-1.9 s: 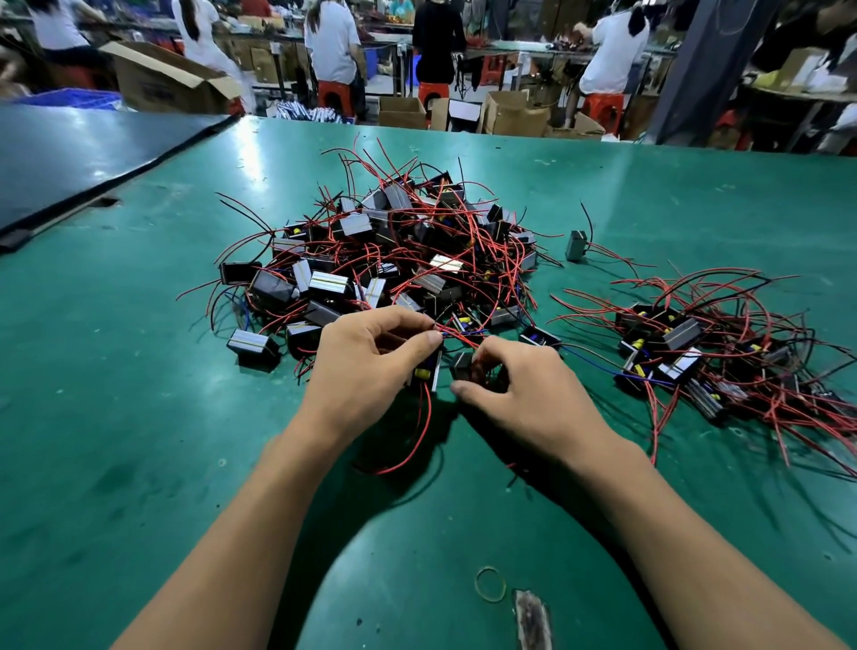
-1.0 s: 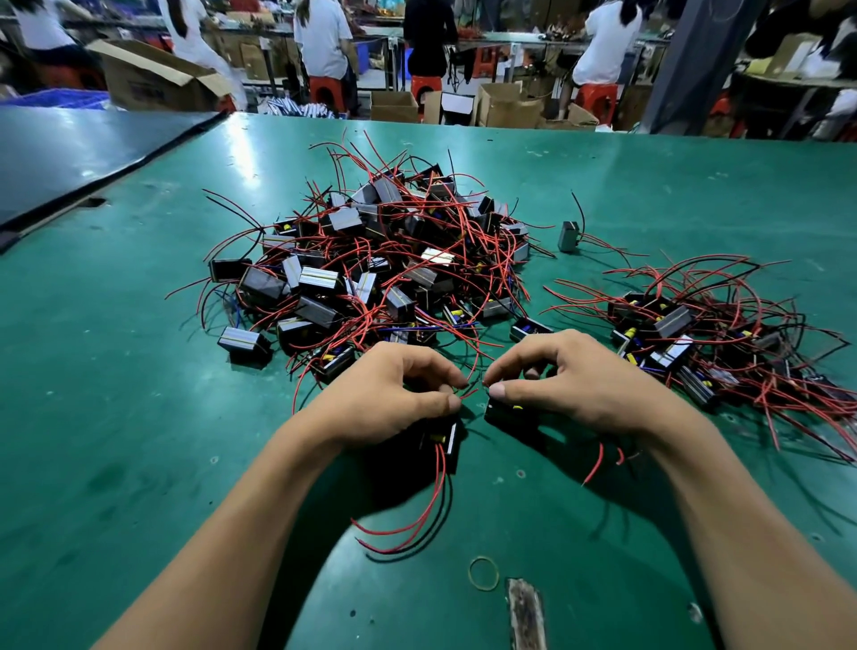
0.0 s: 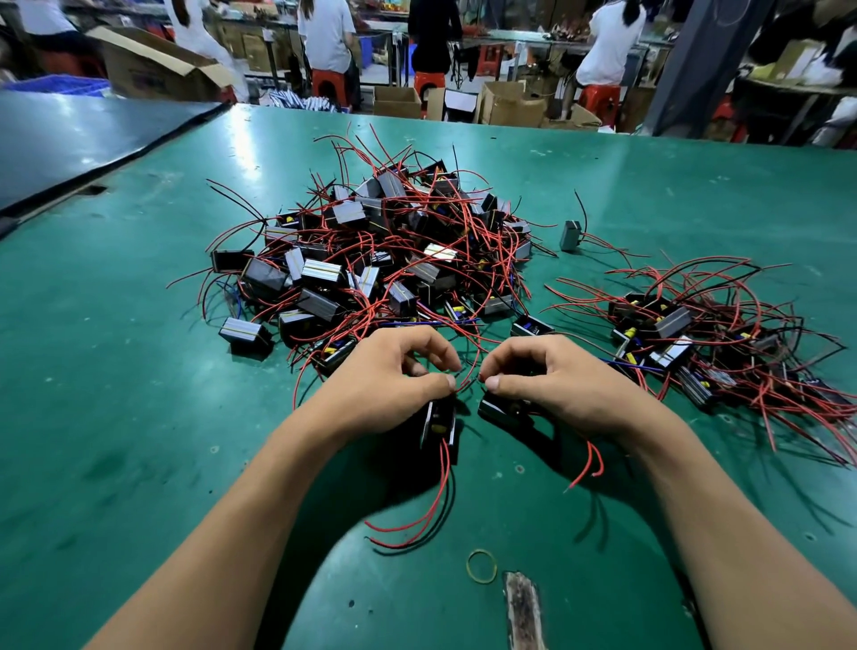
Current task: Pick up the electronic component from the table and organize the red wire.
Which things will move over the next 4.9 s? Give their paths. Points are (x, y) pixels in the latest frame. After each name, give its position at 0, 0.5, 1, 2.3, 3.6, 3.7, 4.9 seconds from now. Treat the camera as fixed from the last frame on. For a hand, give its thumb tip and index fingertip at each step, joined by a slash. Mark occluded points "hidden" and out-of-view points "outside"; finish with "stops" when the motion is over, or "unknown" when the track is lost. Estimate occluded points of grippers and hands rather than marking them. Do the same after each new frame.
left hand: (452, 381)/(456, 372) (468, 366)/(469, 366) (474, 376)/(481, 364) (474, 370)/(478, 375) (482, 384)/(474, 366) (482, 381)/(476, 367) (480, 377)/(474, 372)
right hand: (486, 384)/(483, 384) (485, 388)/(481, 385) (489, 394)/(484, 389) (482, 374)/(480, 371) (480, 356)/(479, 373) (482, 358)/(480, 373) (477, 364)/(483, 373)

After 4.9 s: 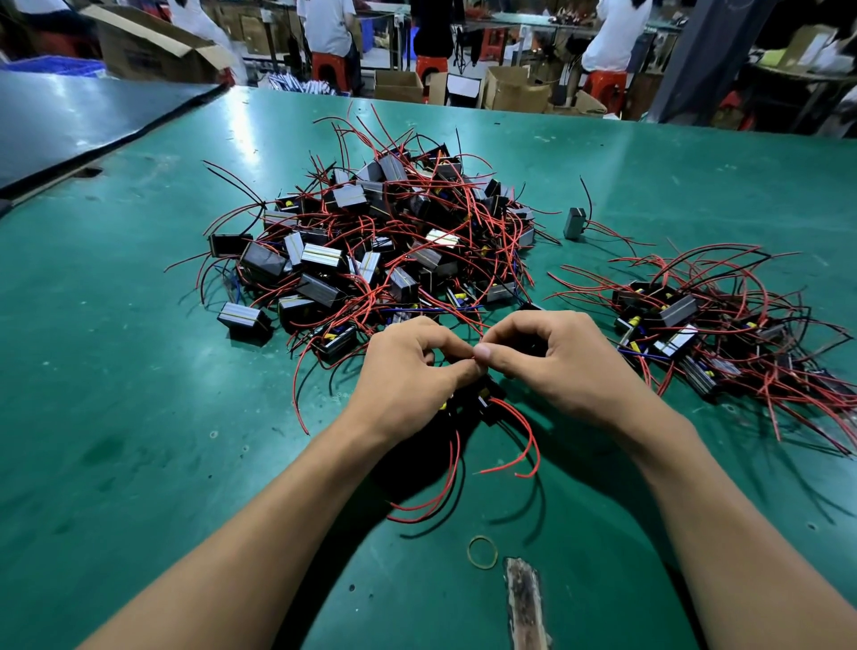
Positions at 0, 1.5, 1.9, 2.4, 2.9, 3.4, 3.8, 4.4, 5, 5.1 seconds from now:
black electronic module with red wires: (487, 401) (478, 392) (479, 391) (479, 392) (477, 389) stops
left hand: (481, 363)/(476, 358) (484, 357)/(479, 355) (484, 353)/(482, 354) (484, 358)/(484, 361) (481, 348)/(480, 348) (478, 348)/(475, 344) (473, 342)/(470, 339) (483, 352)/(481, 351) stops
right hand: (478, 350)/(484, 358) (481, 348)/(487, 370) (493, 359)/(483, 354) (485, 357)/(501, 370) (488, 341)/(488, 336) (479, 346)/(488, 364) (481, 362)/(476, 361) (481, 344)/(490, 363) (478, 350)/(481, 358) (482, 352)/(486, 360)

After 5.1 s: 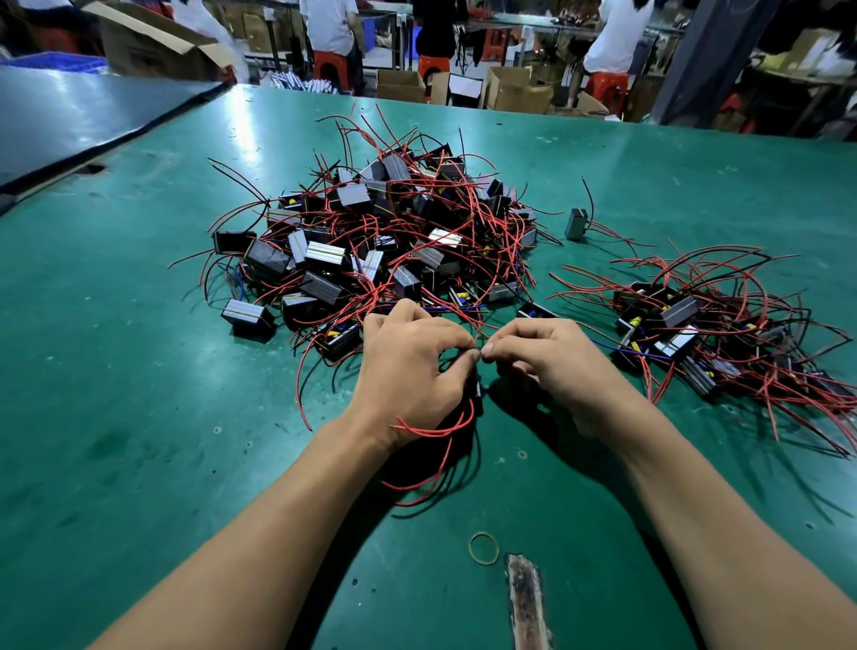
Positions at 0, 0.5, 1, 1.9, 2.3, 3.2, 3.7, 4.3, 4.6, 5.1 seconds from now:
black electronic module with red wires: hidden (438, 385) (435, 397) (434, 421) (416, 466) (427, 429) stops
black electronic module with red wires: (473, 387) (468, 381) (476, 393) (474, 410) (460, 434) (466, 426) (467, 419) (466, 406) stops
left hand: (480, 349)/(477, 348) (433, 328)/(442, 320) (449, 352)/(456, 334) (447, 367)/(463, 345) (447, 373)/(457, 361) (462, 366)/(458, 349) (453, 390)/(451, 372) (442, 377)/(460, 374) (466, 373)/(465, 375) (459, 373)/(466, 377)
right hand: (483, 352)/(488, 359) (466, 368)/(476, 358) (479, 393)/(468, 372) (488, 378)/(470, 381) (476, 387)/(462, 385) (462, 388)/(467, 391) (468, 388)/(466, 388) (469, 376)/(469, 381) (468, 374)/(471, 382) (469, 370)/(467, 363)

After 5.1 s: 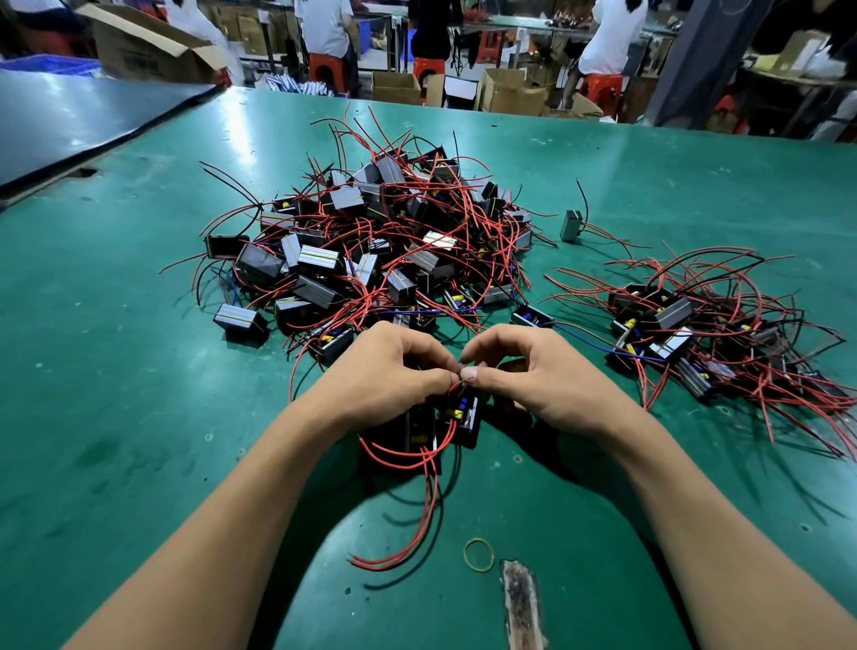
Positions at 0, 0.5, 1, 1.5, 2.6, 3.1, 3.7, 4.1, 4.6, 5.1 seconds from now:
black electronic module with red wires: (462, 410) (461, 411) (459, 410) (461, 410) (458, 405) (456, 407) (457, 409) (458, 403) (455, 398) (452, 394)
left hand: (454, 377)/(460, 381) (456, 382)/(458, 381) (445, 369)/(450, 378) (455, 382)/(459, 383) (451, 375)/(453, 381) (448, 378)/(452, 379) (449, 378)/(455, 378) (453, 367)/(453, 372) (448, 363)/(448, 371) (447, 360)/(448, 369)
right hand: (464, 373)/(462, 366) (464, 378)/(466, 376) (464, 377)/(467, 372) (464, 376)/(466, 372) (464, 373)/(449, 358) (458, 371)/(454, 363) (458, 368)/(469, 382) (462, 364)/(468, 374) (464, 374)/(460, 362) (463, 361)/(456, 355)

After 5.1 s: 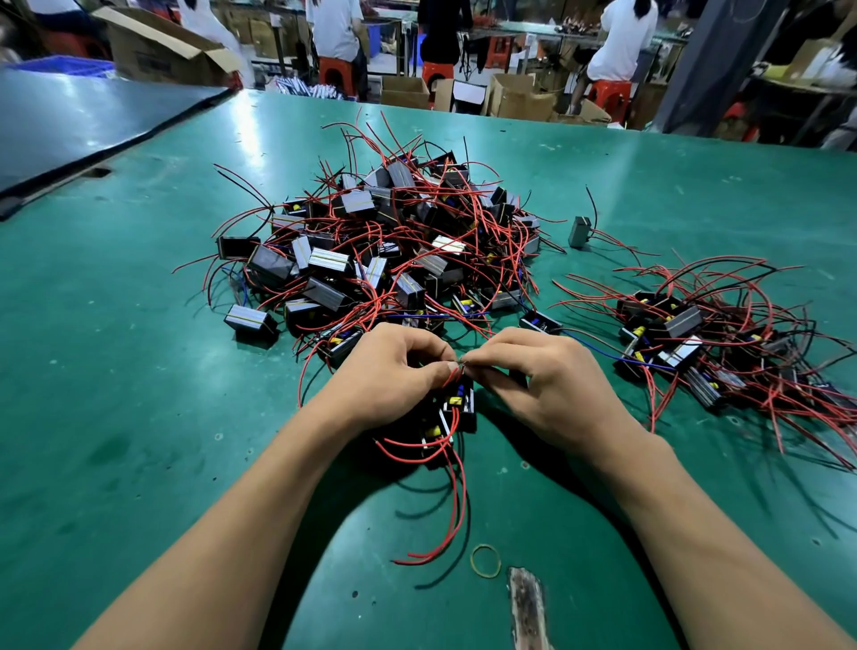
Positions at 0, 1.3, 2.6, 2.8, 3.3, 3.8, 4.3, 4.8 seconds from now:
right hand: (471, 365)/(464, 360) (469, 363)/(472, 373) (469, 365)/(467, 362) (470, 372)/(472, 377) (471, 371)/(467, 364) (465, 367)/(462, 363) (464, 376)/(467, 372) (463, 374)/(466, 373)

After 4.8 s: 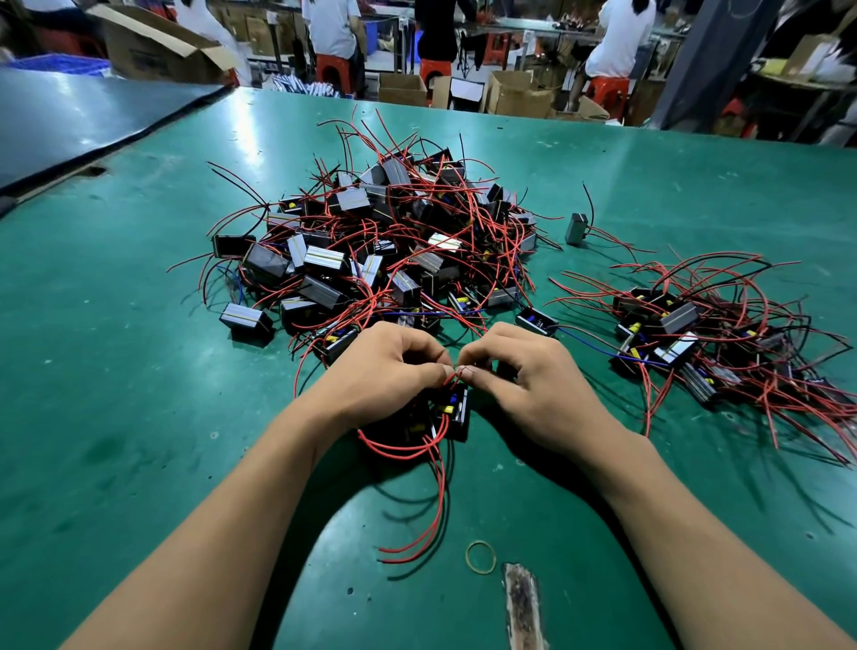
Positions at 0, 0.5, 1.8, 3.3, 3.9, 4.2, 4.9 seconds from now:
black electronic module with red wires: (422, 420) (422, 414) (416, 400) (404, 416) (411, 411) stops
black electronic module with red wires: (454, 405) (455, 399) (459, 388) stops
left hand: (448, 367)/(449, 379) (454, 363)/(459, 362) (428, 355)/(438, 346) (451, 359)/(456, 366) (451, 354)/(448, 362) (439, 353)/(445, 363) (436, 345)/(438, 354)
right hand: (460, 371)/(462, 370) (461, 367)/(465, 377) (472, 411)/(452, 330) (459, 361)/(465, 360) (457, 376)/(457, 367) (454, 376)/(456, 367) (453, 372)/(448, 360)

